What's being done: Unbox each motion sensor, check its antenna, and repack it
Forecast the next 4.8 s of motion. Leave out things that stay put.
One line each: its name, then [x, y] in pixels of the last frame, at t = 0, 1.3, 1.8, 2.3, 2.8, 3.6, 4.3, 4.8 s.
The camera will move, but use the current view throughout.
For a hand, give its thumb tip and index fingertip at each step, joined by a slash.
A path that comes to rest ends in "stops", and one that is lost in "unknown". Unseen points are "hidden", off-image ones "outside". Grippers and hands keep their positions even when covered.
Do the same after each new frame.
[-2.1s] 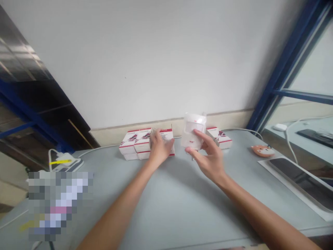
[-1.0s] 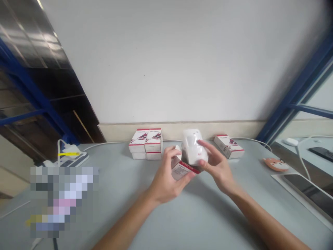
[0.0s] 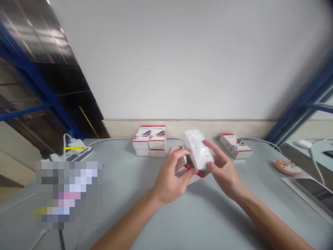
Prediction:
white motion sensor in clear plastic bag: [198, 149] [195, 153] [192, 152] [185, 152] [186, 159] [188, 156] [191, 158] hidden
red and white sensor box: [191, 173] [188, 176] [188, 177] [184, 175] [187, 177] [190, 168] [192, 170] [189, 171]
small white mounting bracket: [208, 160] [208, 160] [208, 160] [208, 160] [207, 159] [207, 157] [211, 138] [185, 155]
left hand: [194, 170]/[190, 155] [184, 160]/[182, 154] [184, 163]/[177, 143] [175, 156]/[171, 142] [177, 163]/[181, 161] [188, 165]/[180, 150] stops
right hand: [208, 163]/[203, 143] [205, 163]/[199, 144] [197, 170]/[202, 150] [196, 164]/[198, 148] [197, 167]/[194, 163] [210, 155]/[209, 153] [215, 142]/[214, 140] [196, 153]/[192, 161]

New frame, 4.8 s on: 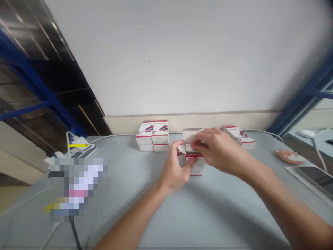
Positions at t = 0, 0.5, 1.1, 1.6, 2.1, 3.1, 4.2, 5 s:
red and white sensor box: [195, 163] [196, 163] [195, 156] [196, 157] [193, 156] [192, 156] [195, 159] [197, 162]
small packet of screws: [214, 156] [214, 156] [215, 137] [205, 138] hidden hidden hidden hidden
left hand: [194, 159]/[185, 143] [195, 159]/[186, 143] [195, 158]/[187, 145] [197, 160]/[191, 147] [193, 155]/[186, 143] [193, 154]/[180, 138] [193, 157]/[189, 138] [195, 159]/[184, 145]
right hand: [201, 145]/[197, 153] [204, 138]/[196, 137] [215, 144]/[213, 142] [209, 148]/[204, 149] [203, 149]/[199, 141] [203, 151]/[199, 146] [197, 152]/[194, 141] [200, 143]/[192, 147]

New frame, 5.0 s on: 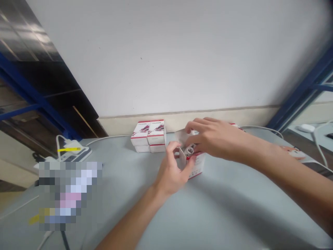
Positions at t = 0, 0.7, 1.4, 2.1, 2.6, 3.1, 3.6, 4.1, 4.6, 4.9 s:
red and white sensor box: [194, 163] [193, 162] [195, 162] [195, 161] [182, 149] [147, 120] [137, 124] [139, 126] stops
left hand: [192, 160]/[181, 145] [191, 158]/[184, 143] [191, 159]/[193, 148] [189, 157]/[191, 148] [163, 142]/[164, 142] [135, 138]/[134, 131] [132, 137]/[132, 134] [129, 135]/[134, 132] [144, 134]/[136, 131] [143, 139]/[126, 130]
right hand: [197, 143]/[189, 147] [202, 143]/[200, 145] [201, 142]/[199, 143] [202, 154]/[198, 151] [189, 170]/[193, 139] [155, 135]/[147, 120] [135, 136]/[130, 130] [156, 131]/[156, 120] [161, 144]/[159, 130] [188, 139]/[184, 126]

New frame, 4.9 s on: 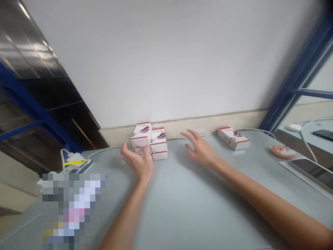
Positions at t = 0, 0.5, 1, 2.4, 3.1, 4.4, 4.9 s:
red and white sensor box: [233, 138] [213, 133] [189, 156] [198, 164] [193, 166] [189, 158] [193, 160]
left hand: [145, 147]/[130, 140] [190, 164]/[190, 154] [192, 160]/[181, 143] [206, 173]/[203, 162] [200, 168]/[192, 159] [190, 163]/[182, 149] [194, 164]/[191, 151]
right hand: [188, 145]/[184, 133] [215, 135]/[217, 131] [200, 153]/[194, 139] [211, 149]/[201, 146] [208, 161]/[201, 154] [210, 151]/[196, 153] [206, 154]/[200, 158]

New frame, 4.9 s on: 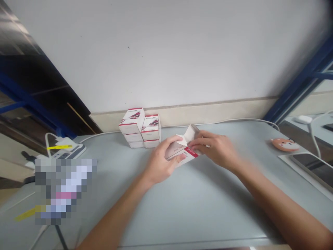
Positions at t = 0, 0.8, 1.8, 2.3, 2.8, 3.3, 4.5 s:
red and white sensor box: [182, 151] [183, 148] [177, 143] [178, 140] [178, 142] [174, 142] [174, 142]
white motion sensor with antenna: hidden [195, 136] [215, 125] [204, 132] [203, 134] [195, 144] [192, 158]
clear plastic bag: hidden [196, 136] [216, 125] [205, 132] [205, 133] [196, 141] [192, 151]
left hand: [183, 155]/[182, 141] [181, 153]/[182, 135] [172, 143]/[172, 134] [176, 148]/[180, 138] [168, 150]/[181, 141] [179, 154]/[186, 138] [193, 154]/[196, 149]
right hand: [198, 144]/[192, 148] [204, 134]/[204, 137] [223, 117]/[218, 123] [213, 122]/[209, 128] [211, 123]/[208, 128] [200, 132]/[197, 134] [197, 132]/[198, 141]

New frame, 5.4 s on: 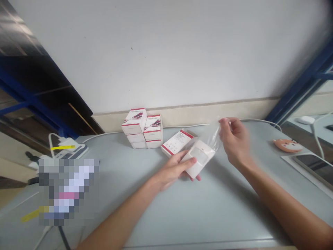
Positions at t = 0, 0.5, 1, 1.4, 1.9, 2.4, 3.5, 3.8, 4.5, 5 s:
white motion sensor with antenna: [198, 158] [193, 159] [186, 160] [186, 160] [191, 162] [199, 171] [188, 169] [188, 168] [188, 168] [181, 159]
clear plastic bag: [210, 138] [213, 148] hidden hidden hidden [212, 148] stops
left hand: [199, 159]/[200, 156] [193, 160]/[194, 152] [188, 154]/[191, 148] [179, 145]/[198, 149] [184, 147]/[203, 155] [190, 161]/[209, 164] [182, 160]/[196, 152] [181, 160]/[198, 155] [181, 159]/[197, 152] [175, 146]/[191, 148]
right hand: [222, 120]/[220, 126] [216, 136]/[216, 135] [197, 140]/[193, 145] [197, 140]/[196, 147] [204, 139]/[208, 143] [242, 117]/[249, 117] [227, 120]/[224, 121] [229, 118]/[227, 120] [230, 122]/[235, 110] [201, 144]/[193, 140]

